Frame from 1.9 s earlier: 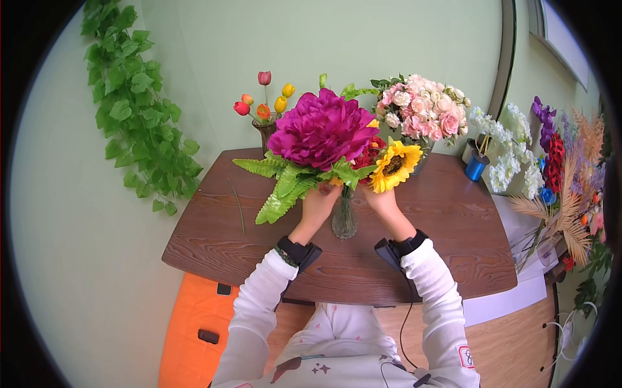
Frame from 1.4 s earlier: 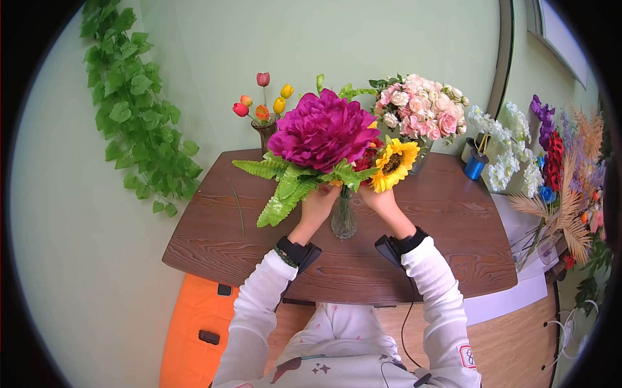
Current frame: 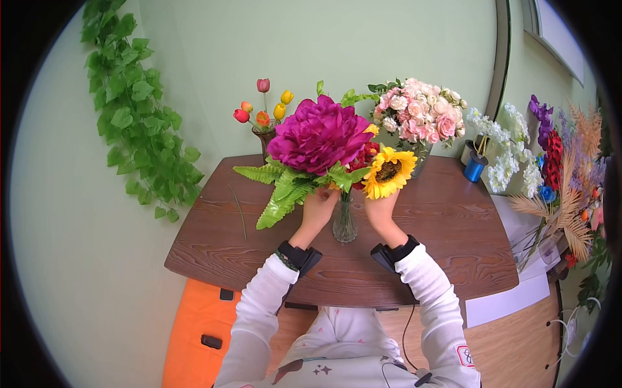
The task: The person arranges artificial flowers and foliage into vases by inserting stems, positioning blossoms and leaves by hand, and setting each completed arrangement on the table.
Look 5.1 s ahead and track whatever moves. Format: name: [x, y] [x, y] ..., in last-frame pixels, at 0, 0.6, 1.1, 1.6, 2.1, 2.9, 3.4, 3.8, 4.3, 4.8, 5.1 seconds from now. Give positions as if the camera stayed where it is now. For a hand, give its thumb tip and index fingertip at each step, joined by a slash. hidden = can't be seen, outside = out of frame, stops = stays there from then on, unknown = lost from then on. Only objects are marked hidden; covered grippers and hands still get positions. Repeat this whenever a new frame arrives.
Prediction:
yellow sunflower: [389, 172] [388, 165] [377, 150] [378, 149] [383, 156] [391, 157] [368, 179] stops
left hand: [338, 187]/[332, 196] [337, 188]/[334, 195] [336, 188]/[334, 193] [336, 186]/[335, 192] [337, 187]/[335, 187] [348, 193]/[333, 189] [346, 193]/[332, 190] [241, 176]/[237, 166] [315, 206]/[317, 185] [286, 207]/[291, 199] [304, 134]/[294, 106]
right hand: [360, 178]/[375, 162] [361, 175]/[368, 165] [353, 169]/[362, 162] [353, 172]/[361, 165] [358, 179]/[361, 168] [390, 169]/[388, 167] [411, 173]/[415, 162] [362, 144]/[351, 120] [350, 185]/[350, 161] [376, 150]/[372, 136] [312, 120]/[303, 106]

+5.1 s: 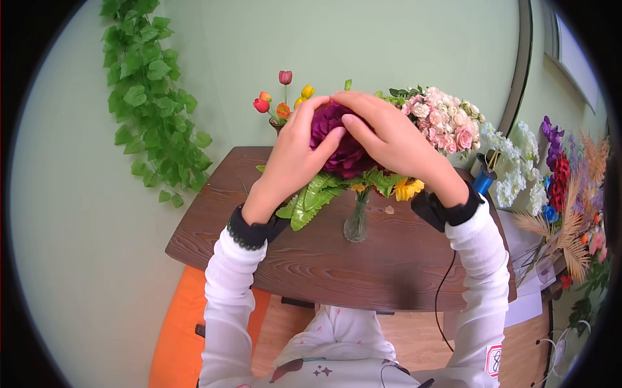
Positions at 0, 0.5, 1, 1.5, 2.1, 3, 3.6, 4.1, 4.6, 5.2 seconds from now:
yellow sunflower: [411, 182] [411, 182] [411, 182] [411, 182] [411, 182] [411, 182] [411, 182] [411, 182] [411, 182] [432, 177]
left hand: [339, 131]/[330, 101] [352, 168]/[313, 114] [309, 161]/[290, 117] [339, 123]/[337, 103] [322, 164]/[307, 128] [338, 155]/[344, 137] [318, 143]/[323, 128] [259, 141]/[267, 127] [317, 208]/[312, 191] [365, 201]/[354, 187]
right hand: [351, 118]/[341, 103] [361, 167]/[372, 110] [383, 149]/[394, 106] [346, 126]/[345, 105] [380, 160]/[391, 119] [373, 144]/[366, 128] [402, 133]/[393, 121] [448, 136]/[434, 125] [406, 197]/[403, 190] [365, 202]/[364, 193]

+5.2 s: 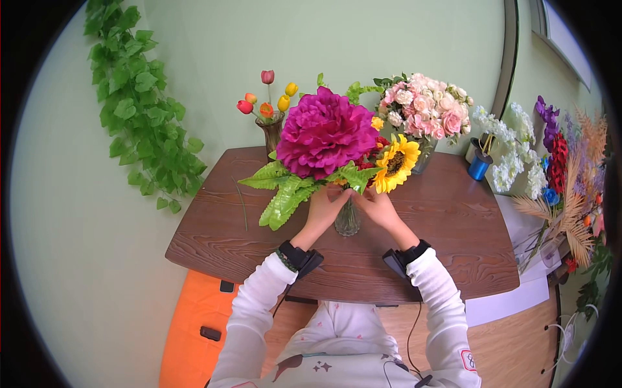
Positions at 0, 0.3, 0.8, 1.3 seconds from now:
yellow sunflower: [396, 163] [383, 170] [362, 175] [362, 175]

